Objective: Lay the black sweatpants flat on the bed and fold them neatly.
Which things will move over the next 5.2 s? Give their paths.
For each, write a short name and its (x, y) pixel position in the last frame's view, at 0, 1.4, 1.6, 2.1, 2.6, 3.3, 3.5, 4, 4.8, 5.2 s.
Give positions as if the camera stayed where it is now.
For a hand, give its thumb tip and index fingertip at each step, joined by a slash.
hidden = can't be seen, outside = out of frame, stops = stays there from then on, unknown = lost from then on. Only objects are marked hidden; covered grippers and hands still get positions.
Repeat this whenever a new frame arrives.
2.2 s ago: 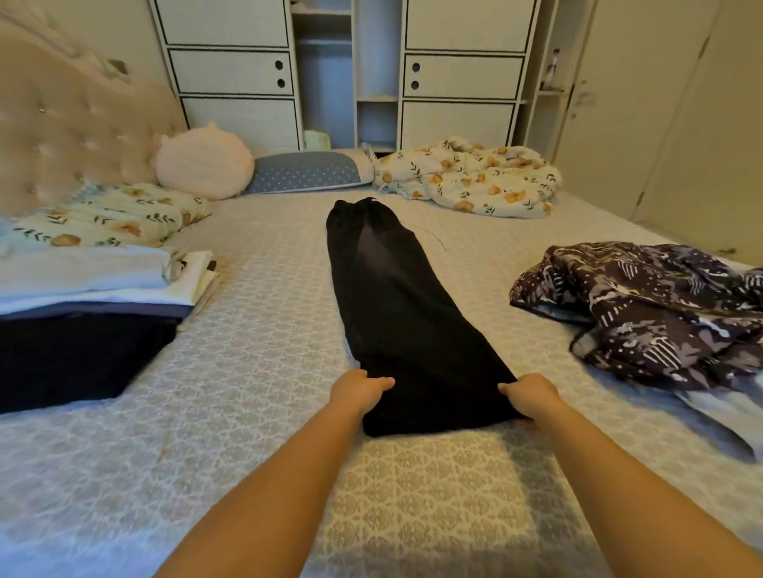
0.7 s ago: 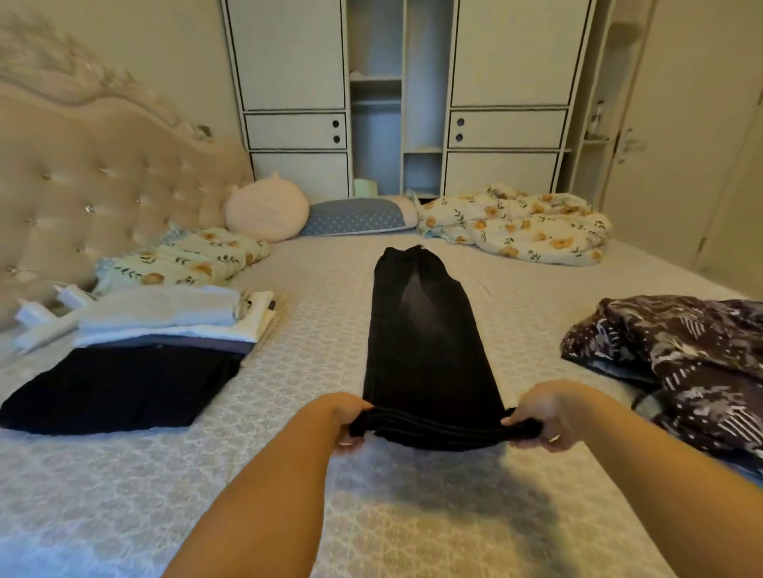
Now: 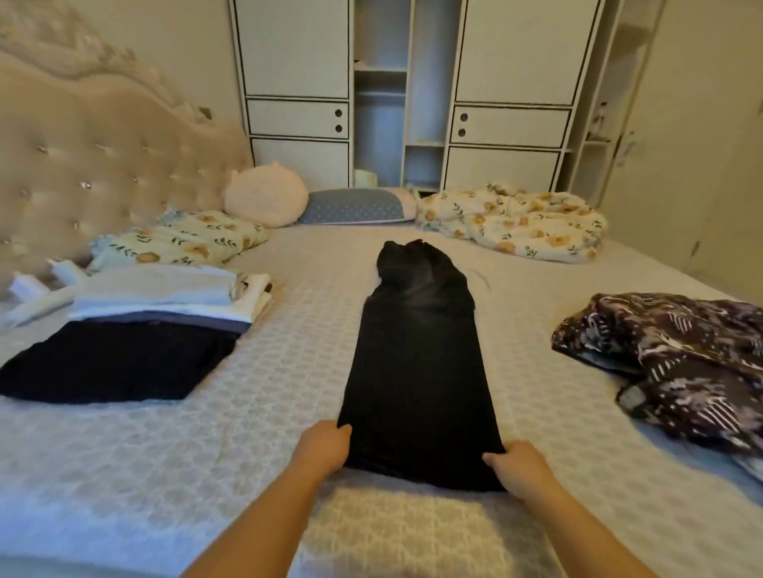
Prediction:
black sweatpants: (420, 364) (422, 386) (427, 392) (426, 388) (426, 399) (426, 400) (426, 405) (427, 391) (439, 402) (439, 408)
left hand: (344, 424)/(339, 445) (354, 481)/(359, 492) (355, 486)/(366, 497) (367, 410)/(366, 404) (354, 467)/(343, 430) (410, 499)/(392, 440) (402, 549)/(379, 453) (339, 487)/(360, 471) (375, 445)/(366, 434) (370, 456)/(355, 416)
right hand: (484, 457)/(487, 470) (505, 504)/(489, 505) (520, 505)/(519, 519) (488, 427)/(493, 424) (507, 475)/(519, 455) (470, 489)/(483, 446) (474, 518)/(486, 460) (525, 507)/(510, 497) (516, 458)/(514, 458) (519, 484)/(547, 467)

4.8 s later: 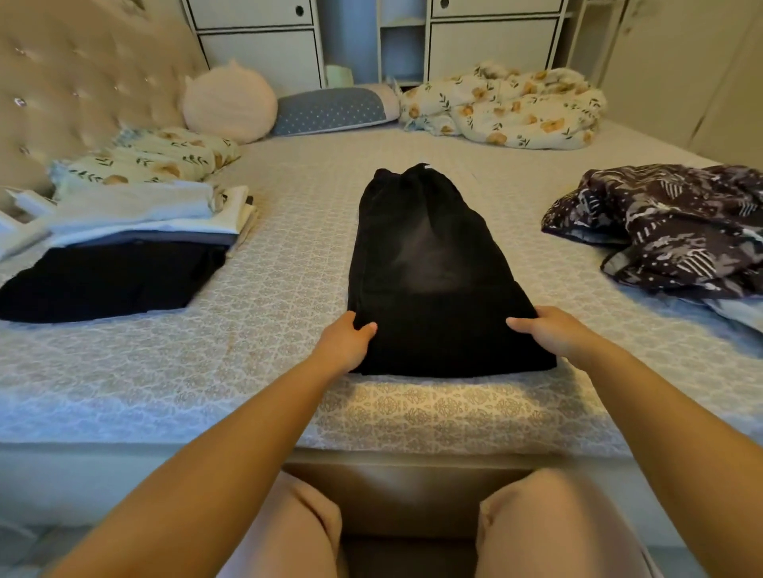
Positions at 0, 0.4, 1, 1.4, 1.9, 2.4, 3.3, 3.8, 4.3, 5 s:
black sweatpants: (432, 277) (432, 281) (433, 279) (429, 263) (437, 316) (432, 316) (431, 316) (430, 311) (441, 316) (427, 316)
left hand: (374, 319)/(366, 314) (371, 328)/(352, 297) (415, 384)/(409, 330) (372, 333)/(392, 304) (368, 309)/(357, 294) (376, 348)/(363, 311) (424, 377)/(411, 330) (376, 401)/(390, 355) (374, 324)/(378, 321) (407, 300)/(380, 278)
right hand: (505, 316)/(503, 319) (507, 338)/(533, 323) (485, 384)/(487, 334) (517, 334)/(502, 323) (511, 303)/(516, 298) (494, 327)/(518, 301) (456, 359)/(472, 324) (519, 410)/(501, 366) (535, 317)/(524, 309) (461, 297)/(495, 275)

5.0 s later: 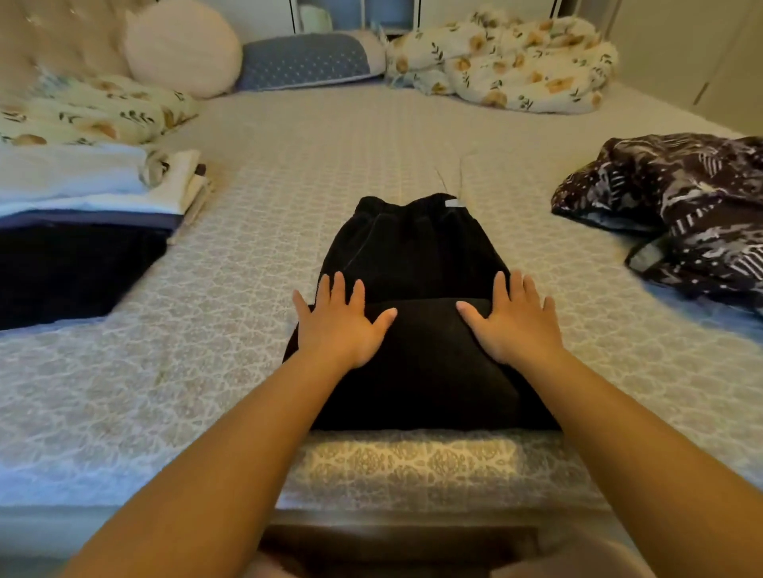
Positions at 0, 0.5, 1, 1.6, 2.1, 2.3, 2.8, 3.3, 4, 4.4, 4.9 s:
black sweatpants: (417, 319) (438, 297) (447, 270) (447, 273) (444, 254) (440, 275) (418, 311) (422, 328) (449, 345) (434, 332) (431, 345)
left hand: (393, 303)/(359, 272) (465, 242)/(443, 212) (469, 232)/(439, 202) (469, 231)/(437, 201) (467, 214)/(471, 208) (429, 229)/(421, 247) (376, 259)/(368, 251) (365, 404)/(369, 338) (334, 262)/(332, 261) (337, 255)/(320, 228) (419, 301)/(404, 265)
right hand: (460, 297)/(500, 268) (478, 228)/(489, 230) (451, 209)/(464, 224) (513, 186)/(511, 186) (474, 221)/(472, 208) (489, 236)/(481, 228) (450, 266)/(436, 220) (483, 405)/(476, 336) (525, 266)/(523, 257) (500, 254)/(500, 252) (427, 294)/(436, 263)

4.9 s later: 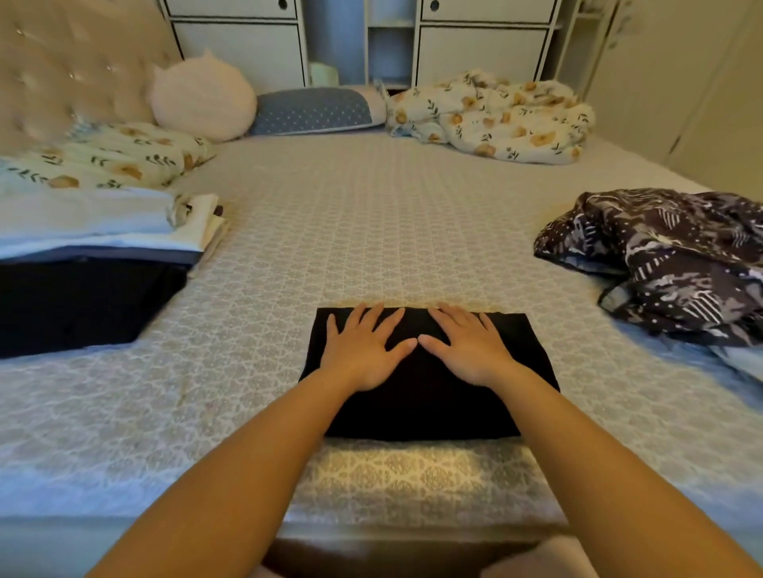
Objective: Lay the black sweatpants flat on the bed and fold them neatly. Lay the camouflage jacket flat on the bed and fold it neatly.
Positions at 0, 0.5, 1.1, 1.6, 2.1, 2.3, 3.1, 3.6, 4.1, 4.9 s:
black sweatpants: (423, 379) (424, 386) (90, 303) outside outside (1, 301) (122, 267) stops
camouflage jacket: (668, 256) (668, 256) (668, 256) (668, 256) (668, 256) (668, 256) (668, 256) (668, 256) (700, 257) (629, 280)
left hand: (414, 338)/(401, 305) (347, 357)/(321, 334) (55, 258)/(40, 240) outside outside/(3, 239) (42, 266)/(43, 251) (279, 306)/(276, 271) (593, 361)/(597, 322) (684, 286)/(690, 276) (509, 252)/(519, 231)
right hand: (421, 332)/(429, 304) (481, 346)/(515, 331) (228, 275)/(277, 261) (110, 262)/(162, 251) (65, 256)/(73, 222) (77, 263)/(90, 246) (332, 328)/(325, 324) (645, 364)/(647, 342) (716, 289)/(709, 286) (545, 236)/(521, 220)

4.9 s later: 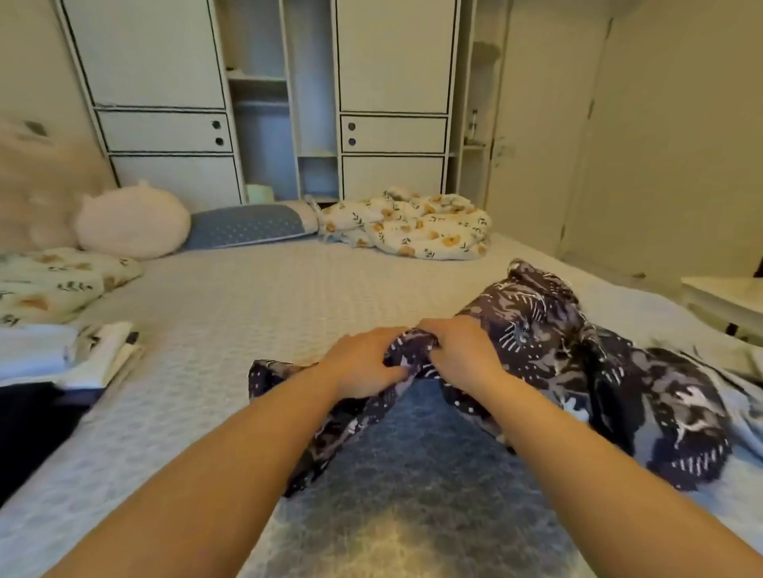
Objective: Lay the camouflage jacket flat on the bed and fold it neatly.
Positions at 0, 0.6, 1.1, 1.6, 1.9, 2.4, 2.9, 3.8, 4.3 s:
camouflage jacket: (531, 364) (441, 355) (442, 396) (406, 375) (369, 376) (320, 367) (300, 353) (308, 165) (317, 175)
left hand: (406, 362)/(415, 340) (267, 312)/(281, 295) (391, 311)/(403, 292) (362, 368)/(357, 321) (353, 308)/(298, 225) (194, 273)/(185, 265) (102, 239)/(103, 243) outside outside
right hand: (435, 344)/(415, 330) (534, 381)/(520, 371) (444, 331)/(443, 318) (505, 276)/(503, 276) (307, 282)/(295, 265) (347, 347)/(383, 302) (350, 264)/(339, 267) outside outside/(483, 13)

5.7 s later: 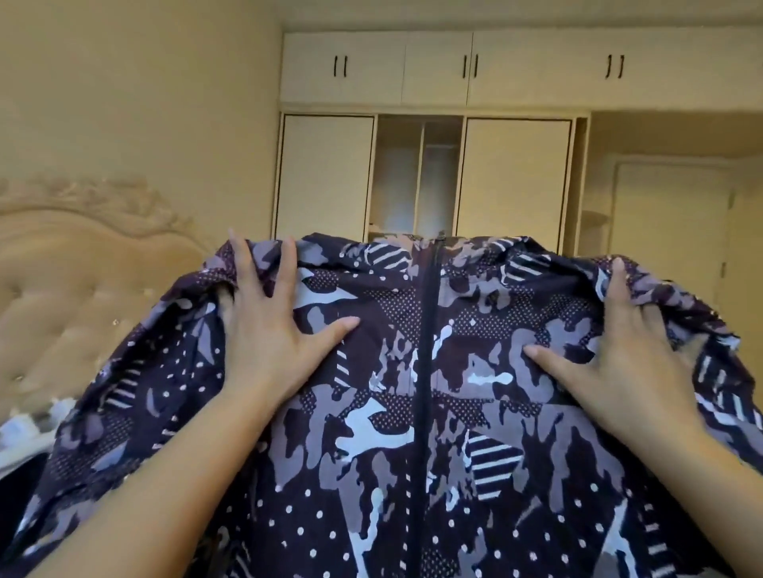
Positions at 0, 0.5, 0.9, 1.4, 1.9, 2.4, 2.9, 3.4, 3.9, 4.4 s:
camouflage jacket: (420, 417) (421, 500) (418, 522) (419, 538) (413, 532) (408, 531) (415, 543) (431, 544) (444, 558) (438, 551)
left hand: (359, 318)/(288, 231) (411, 464)/(399, 447) (401, 490)/(388, 475) outside/(379, 562) outside/(295, 573) outside outside outside outside (579, 543)/(550, 504)
right hand: (524, 346)/(617, 257) (429, 461)/(449, 445) (444, 497)/(457, 486) outside/(477, 575) outside outside outside outside outside (676, 554)/(670, 558)

